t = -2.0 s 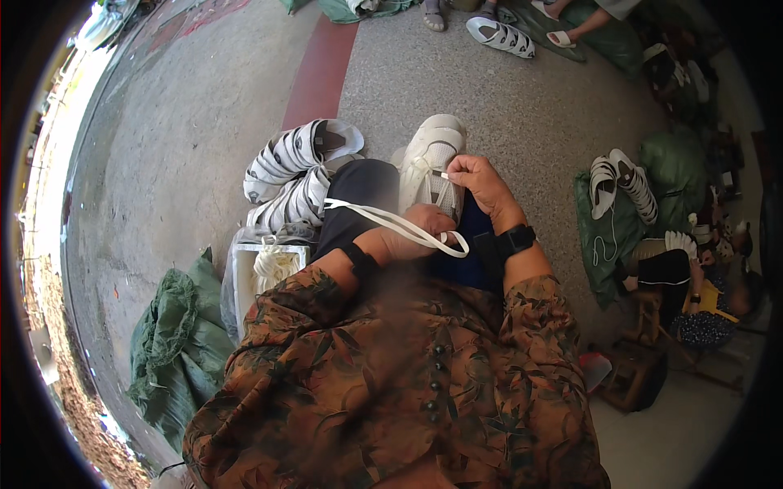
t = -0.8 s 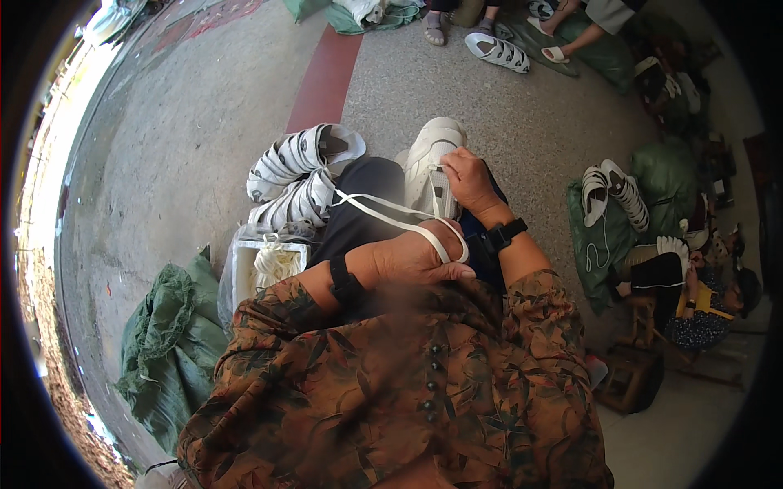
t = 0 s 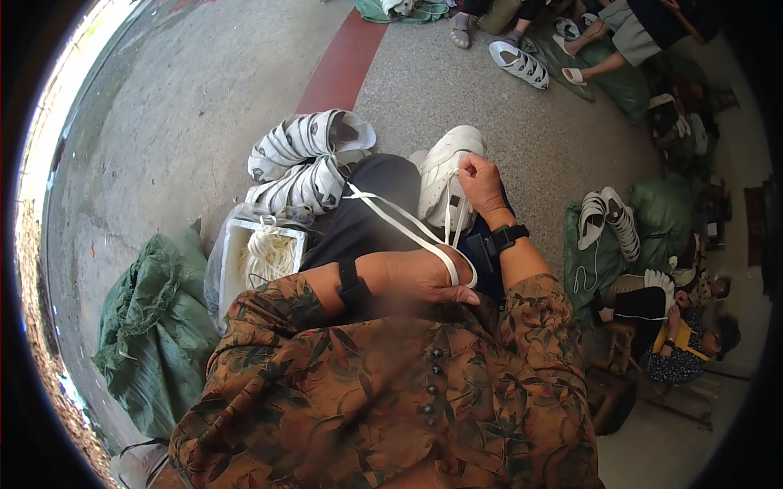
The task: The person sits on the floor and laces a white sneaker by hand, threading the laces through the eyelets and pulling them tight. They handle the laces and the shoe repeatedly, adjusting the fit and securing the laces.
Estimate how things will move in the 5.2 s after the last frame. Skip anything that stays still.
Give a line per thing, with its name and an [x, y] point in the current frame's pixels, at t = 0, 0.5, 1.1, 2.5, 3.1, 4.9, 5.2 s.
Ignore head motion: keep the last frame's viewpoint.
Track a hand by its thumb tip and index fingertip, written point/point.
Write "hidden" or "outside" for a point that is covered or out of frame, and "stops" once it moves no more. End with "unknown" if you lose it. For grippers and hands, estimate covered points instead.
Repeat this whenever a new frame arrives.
white shoelace: [449, 220] [449, 220] [448, 220] [451, 220] [456, 222] [454, 183] [461, 183]
left hand: [478, 300]/[450, 291] [481, 305]/[456, 296] [476, 286]/[458, 280] [477, 301]/[452, 299] [485, 315]/[470, 301] [438, 201]/[442, 175] [445, 186]/[446, 173]
right hand: [462, 171]/[462, 165] [453, 174]/[452, 173] [465, 167]/[456, 165] [458, 154]/[458, 159] [461, 219]/[461, 206] [465, 216]/[473, 190] [471, 199]/[476, 188]

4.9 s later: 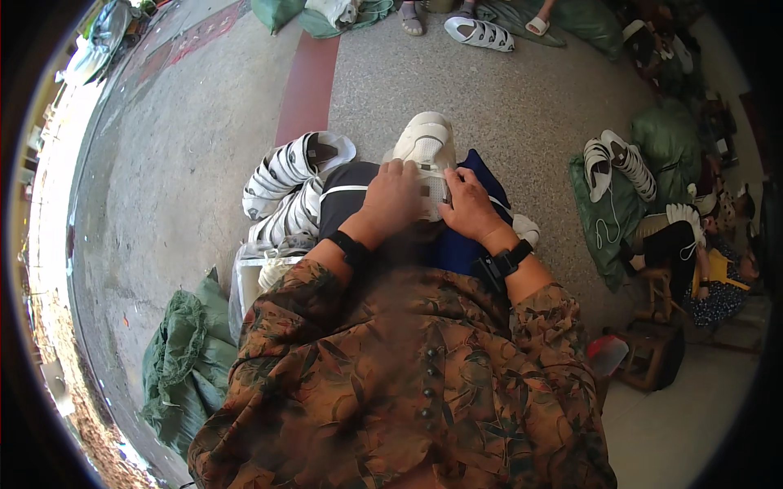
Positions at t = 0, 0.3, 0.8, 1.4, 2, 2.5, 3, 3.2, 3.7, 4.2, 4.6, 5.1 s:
white shoelace: [427, 172] [435, 171] [427, 165] [435, 165] [434, 158] [430, 161] [445, 160] [439, 158] [431, 162] [409, 168] [415, 169] [427, 162]
left hand: [415, 195]/[412, 168] [419, 178]/[417, 165] [280, 191]/[283, 187] [223, 262]/[219, 268] [402, 165]/[405, 167] [394, 163]/[397, 164] [435, 179]/[435, 177] [427, 180]/[426, 179] [424, 198]/[421, 195] [376, 188]/[375, 196] [408, 166]/[407, 166] [419, 161]/[419, 159]
right hand: [449, 202]/[450, 174] [450, 184]/[453, 172] [552, 192]/[551, 192] [629, 274]/[630, 276] [455, 159]/[460, 164] [444, 165]/[450, 168] [444, 173]/[448, 173] [446, 168]/[446, 170] [452, 175]/[451, 174] [420, 181]/[423, 176] [423, 181]/[425, 167] [432, 175]/[429, 169]

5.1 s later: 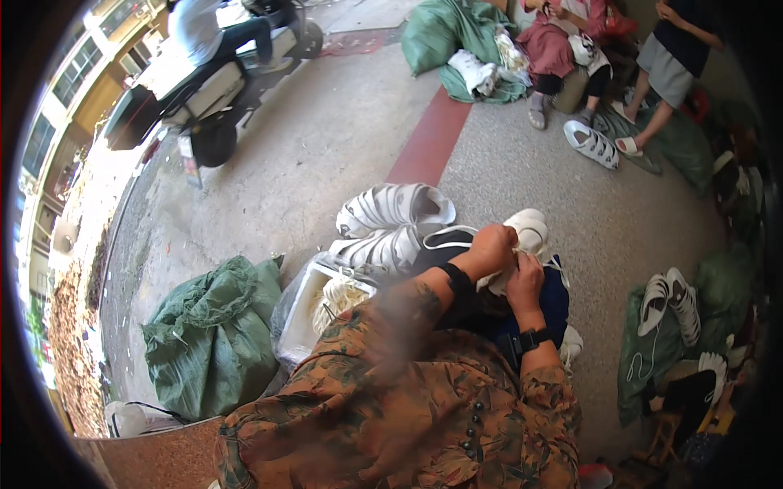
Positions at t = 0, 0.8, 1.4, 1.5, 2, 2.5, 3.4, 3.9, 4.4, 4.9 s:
white shoelace: [515, 251] [516, 251] [510, 253] [522, 254] [541, 262] [538, 266] [515, 263] [517, 260] stops
left hand: [508, 248]/[509, 246] [503, 261]/[501, 259] [503, 255]/[500, 252] [498, 255]/[491, 249] [511, 271]/[505, 267] [493, 258]/[486, 256] [339, 239]/[332, 238] [475, 245]/[476, 234] [506, 256]/[505, 252] [507, 264]/[504, 259]
right hand: [516, 263]/[515, 257] [512, 258]/[515, 258] [512, 260]/[515, 262] [560, 253]/[558, 265] [611, 277]/[598, 280] [608, 285]/[601, 293] [636, 374]/[634, 380] [550, 265]/[551, 266] [538, 256]/[539, 264] [541, 258]/[541, 265]

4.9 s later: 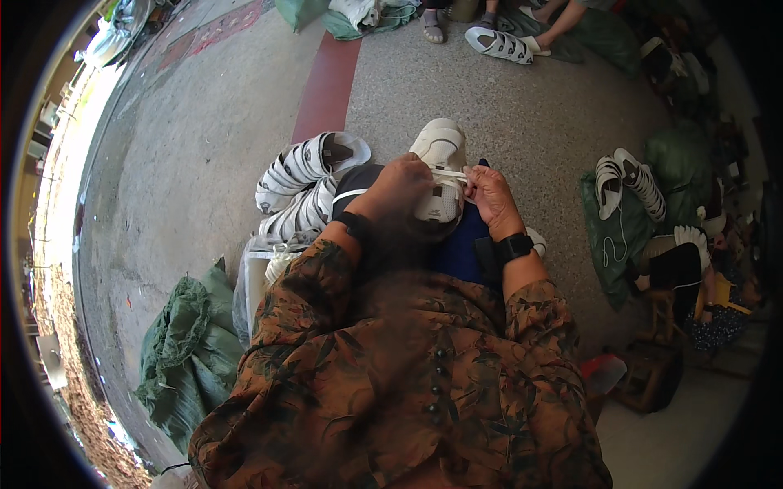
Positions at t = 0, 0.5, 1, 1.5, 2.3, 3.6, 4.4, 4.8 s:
left hand: [432, 185]/[427, 180] [440, 170]/[431, 175] [424, 168]/[419, 173] [420, 175]/[409, 169] [425, 188]/[421, 183] [243, 249]/[242, 250] [415, 186]/[413, 189] [416, 182]/[418, 183]
right hand: [467, 169]/[470, 176] [471, 182]/[475, 182] [475, 166]/[472, 169] [468, 188]/[470, 179] [449, 183]/[450, 170] [601, 269]/[601, 273] [467, 187]/[471, 193] [460, 182]/[465, 188]

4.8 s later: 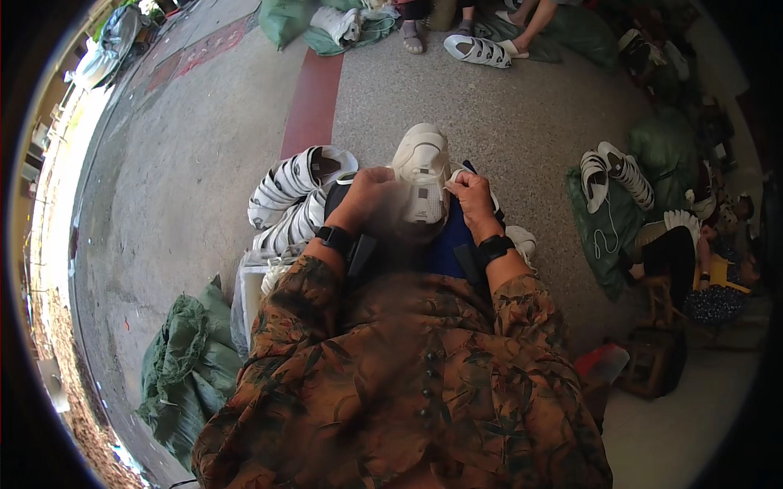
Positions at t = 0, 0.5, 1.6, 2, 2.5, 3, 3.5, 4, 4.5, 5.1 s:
white sneaker: [421, 181] [422, 180] [421, 175] [418, 168] [419, 166] [421, 164] [421, 177] [420, 173] stops
right hand: [445, 184]/[450, 189] [445, 180]/[450, 185] [433, 192]/[434, 188] [413, 187]/[417, 187] [405, 191]/[411, 185] [407, 188]/[411, 182] [461, 188]/[465, 195] [435, 185]/[441, 186] [433, 190]/[434, 190] [433, 193]/[431, 195]

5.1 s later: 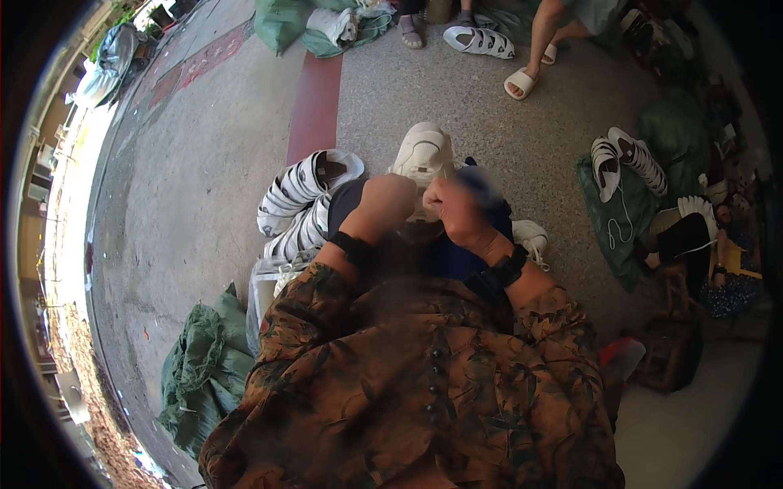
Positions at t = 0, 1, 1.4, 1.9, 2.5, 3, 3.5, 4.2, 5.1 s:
white shoelace: [425, 178] [442, 191] [445, 191] [450, 187] [427, 184] [422, 184] stops
left hand: [407, 200]/[403, 199] [408, 199]/[411, 195] [416, 199]/[419, 192] [438, 198]/[432, 185] [407, 204]/[408, 210] [405, 216]/[405, 223] [400, 161]/[405, 166] [407, 205]/[409, 191] [397, 197]/[398, 193]
right hand: [432, 199]/[431, 201] [470, 192]/[469, 190] [473, 194]/[472, 190] [469, 194]/[468, 192] [438, 196]/[441, 197] [442, 193]/[443, 196] [439, 194]/[440, 198] [441, 196]/[441, 194] [429, 189]/[434, 184]

